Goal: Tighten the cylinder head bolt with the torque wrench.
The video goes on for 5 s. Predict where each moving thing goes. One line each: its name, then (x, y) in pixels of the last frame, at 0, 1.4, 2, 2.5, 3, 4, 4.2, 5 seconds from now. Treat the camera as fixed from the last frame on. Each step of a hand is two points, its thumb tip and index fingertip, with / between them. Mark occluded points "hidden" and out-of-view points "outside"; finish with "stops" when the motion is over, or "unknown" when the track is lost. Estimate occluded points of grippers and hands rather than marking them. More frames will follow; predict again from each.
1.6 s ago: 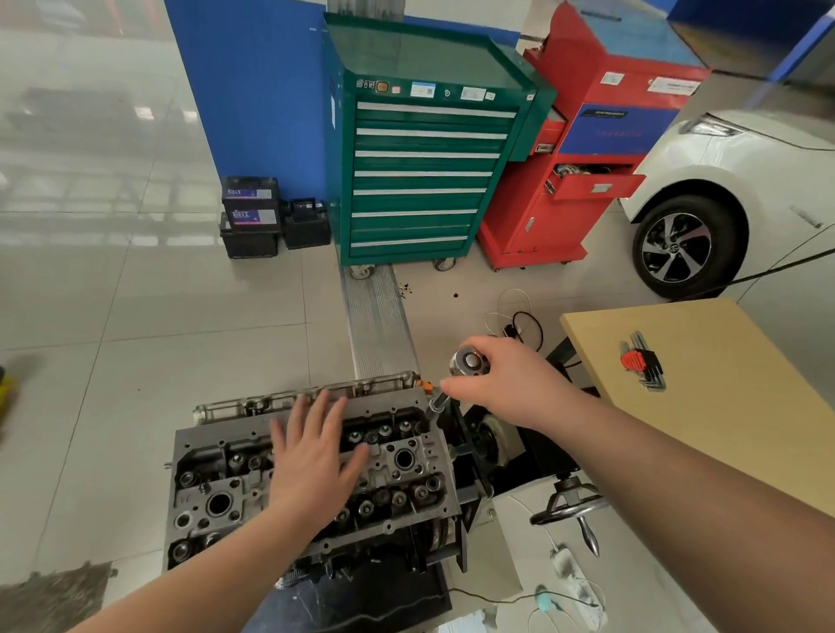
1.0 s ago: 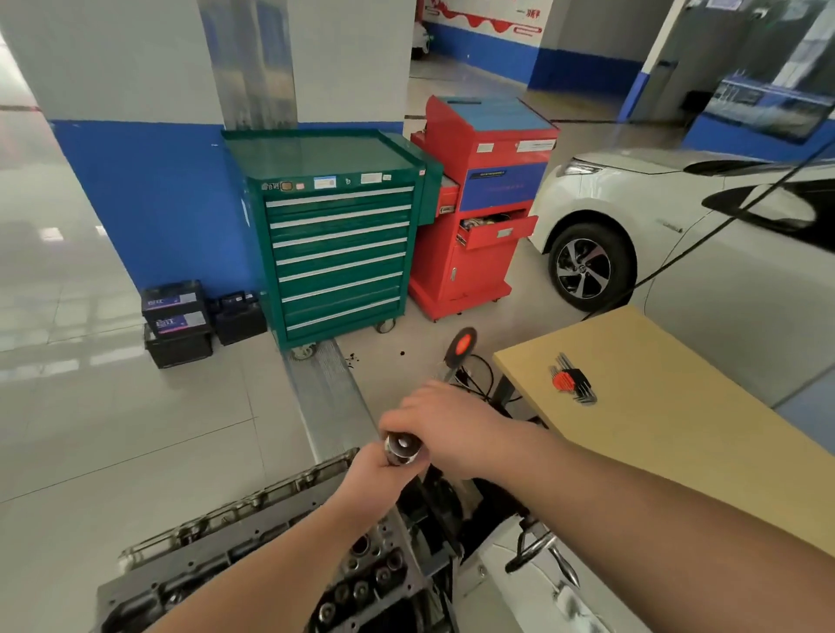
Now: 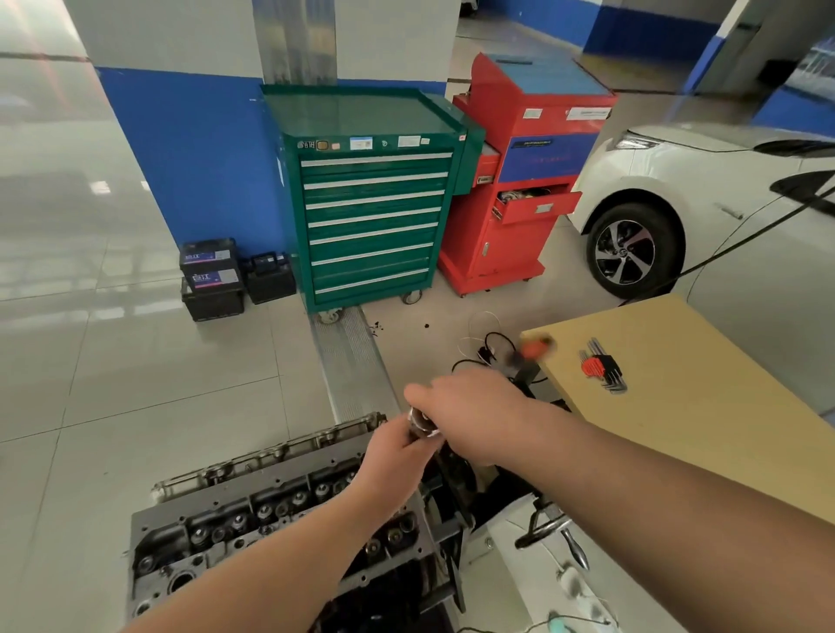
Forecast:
chrome ratchet wrench with black and red grip: (423, 422) (577, 423) (639, 450) (637, 435) (724, 475) hidden hidden hidden
chrome socket extension bar: hidden (393, 430) (401, 441) (408, 443) (410, 436) (393, 450) hidden hidden
left hand: (441, 428)/(439, 443) (429, 420)/(417, 451) (394, 406)/(402, 441) (398, 415)/(405, 440) (423, 419)/(404, 422) (412, 454)/(416, 438) (423, 442)/(436, 440) (418, 427)/(420, 426)
right hand: (454, 423)/(427, 404) (518, 393)/(505, 367) (647, 474)/(621, 441) (650, 468)/(624, 434) (414, 454)/(396, 414) (430, 429)/(387, 423) (404, 431)/(410, 418) (422, 418)/(406, 407)

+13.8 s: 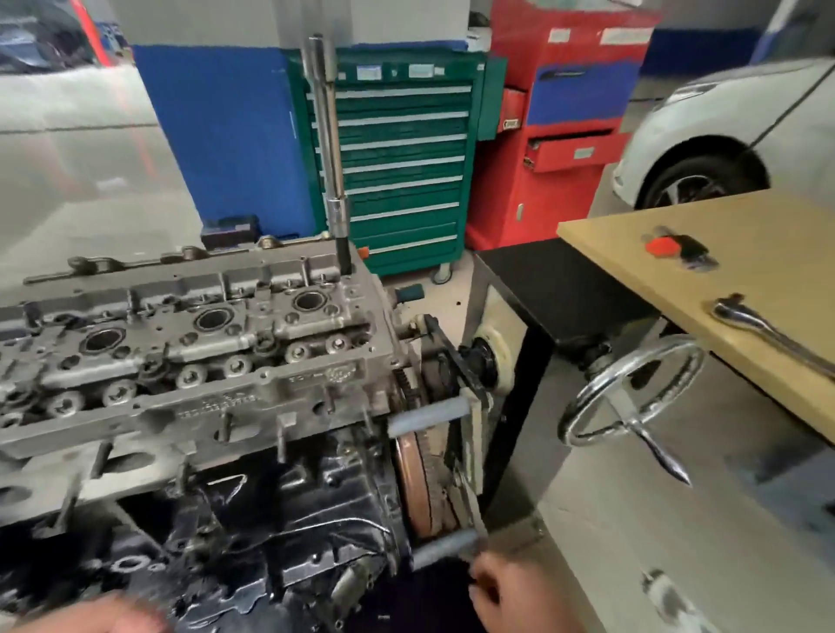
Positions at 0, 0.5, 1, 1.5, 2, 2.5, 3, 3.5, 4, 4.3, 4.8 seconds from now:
chrome ratchet wrench with black and red grip: (776, 335) (776, 335) (750, 297) (509, 56) outside outside outside outside outside (274, 8) (283, 3)
chrome socket extension bar: (330, 150) (330, 150) (330, 150) (331, 146) (323, 122) (323, 122) (315, 122) (307, 125) (306, 140) (307, 144) (315, 139)
right hand: (464, 575)/(460, 562) (799, 327)/(816, 311) (758, 312)/(757, 314) outside/(487, 104) outside/(362, 15) outside outside/(366, 41) outside/(337, 54) outside/(297, 44) (223, 23)/(283, 24) (242, 36)/(286, 34)

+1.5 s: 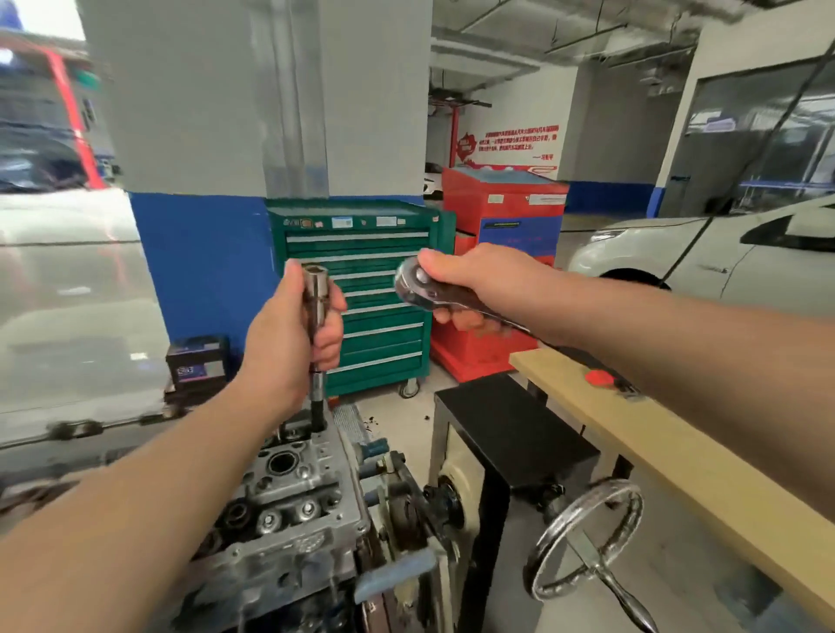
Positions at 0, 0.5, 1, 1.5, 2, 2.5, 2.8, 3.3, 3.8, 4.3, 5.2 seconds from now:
chrome ratchet wrench with black and red grip: (450, 296) (321, 249) (316, 247) (310, 254) (314, 249) (277, 253) (284, 257) (291, 255) stops
chrome socket extension bar: (317, 339) (313, 321) (312, 323) (306, 325) (300, 326) (298, 336) (298, 338) (305, 334) (309, 338) (313, 331) (316, 340)
left hand: (292, 258)/(343, 306) (289, 265)/(334, 315) (292, 274)/(345, 311) (283, 275)/(337, 315) (274, 277)/(330, 313) (266, 274)/(321, 349) (273, 275)/(322, 346) (283, 278)/(319, 345) (293, 290)/(327, 354) (301, 295)/(330, 348) (304, 302)/(330, 357)
right hand: (414, 246)/(438, 316) (274, 210)/(347, 263) (295, 211)/(342, 242) (275, 224)/(349, 268) (261, 249)/(327, 274) (222, 261)/(297, 272) (244, 266)/(288, 257) (258, 279)/(289, 262) (277, 273)/(297, 270) (263, 257)/(311, 256) (273, 244)/(321, 257)

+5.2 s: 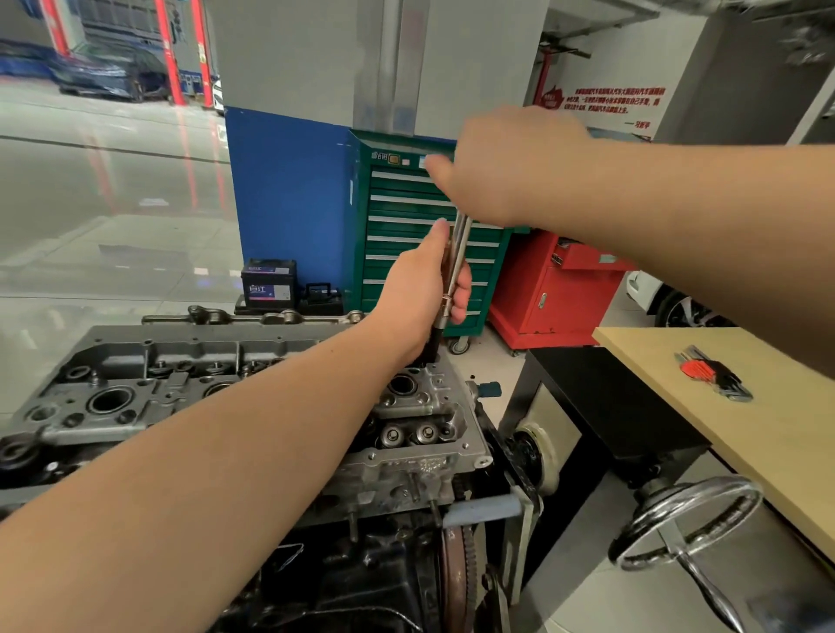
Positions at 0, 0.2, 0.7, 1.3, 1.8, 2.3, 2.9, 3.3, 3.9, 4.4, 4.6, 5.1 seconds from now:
chrome ratchet wrench with black and red grip: (466, 165) (468, 166) (480, 168) (448, 159) hidden hidden (686, 186) (596, 183) (483, 179) (477, 177) (475, 176) (470, 174)
chrome socket extension bar: (453, 268) (455, 255) (458, 255) (447, 266) (447, 275) (447, 272) (439, 279) (445, 274) (466, 255) (460, 255) (450, 273) (454, 267)
left hand: (444, 225)/(467, 287) (453, 252)/(451, 290) (455, 254)/(454, 292) (443, 251)/(460, 290) (445, 237)/(462, 292) (440, 233)/(460, 291) (438, 248)/(454, 298) (435, 226)/(455, 284) (458, 244)/(456, 289) (452, 236)/(454, 285) (437, 236)/(458, 280) (438, 235)/(461, 288)
right hand: (433, 154)/(481, 175) (424, 158)/(461, 177) (434, 163)/(449, 181) (431, 156)/(462, 184) (437, 150)/(471, 170) (427, 157)/(467, 170) (398, 169)/(460, 178) (416, 162)/(448, 170) (439, 174)/(460, 193) (430, 174)/(460, 192) (430, 166)/(450, 170) (437, 172)/(454, 178)

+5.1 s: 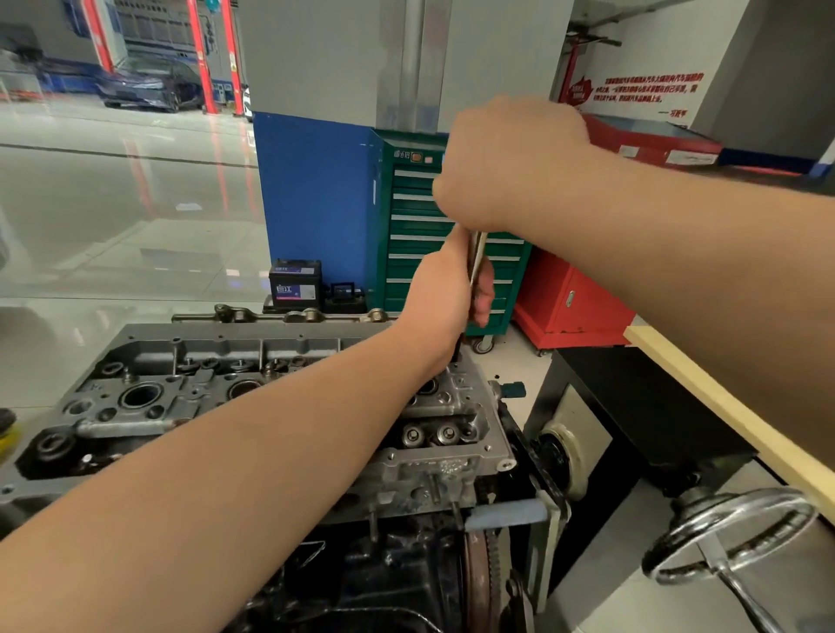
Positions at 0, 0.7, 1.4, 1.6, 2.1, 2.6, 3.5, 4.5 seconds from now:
chrome ratchet wrench with black and red grip: (492, 166) (485, 163) (479, 157) (484, 162) (485, 160) (489, 162) (570, 169) hidden
chrome socket extension bar: (476, 264) (473, 248) (467, 246) (474, 251) (472, 259) (476, 256) (481, 265) (465, 279)
left hand: (459, 231)/(483, 285) (471, 241)/(469, 285) (467, 235)/(461, 283) (474, 239)/(471, 290) (469, 219)/(481, 288) (471, 255)/(472, 301) (528, 120)/(529, 114) (502, 155)/(498, 172)
right hand: (457, 165)/(475, 171) (442, 183)/(458, 180) (431, 176)/(439, 183) (444, 173)/(495, 180) (446, 164)/(475, 181) (447, 153)/(484, 185) (505, 101)/(477, 111) (543, 165)/(554, 174)

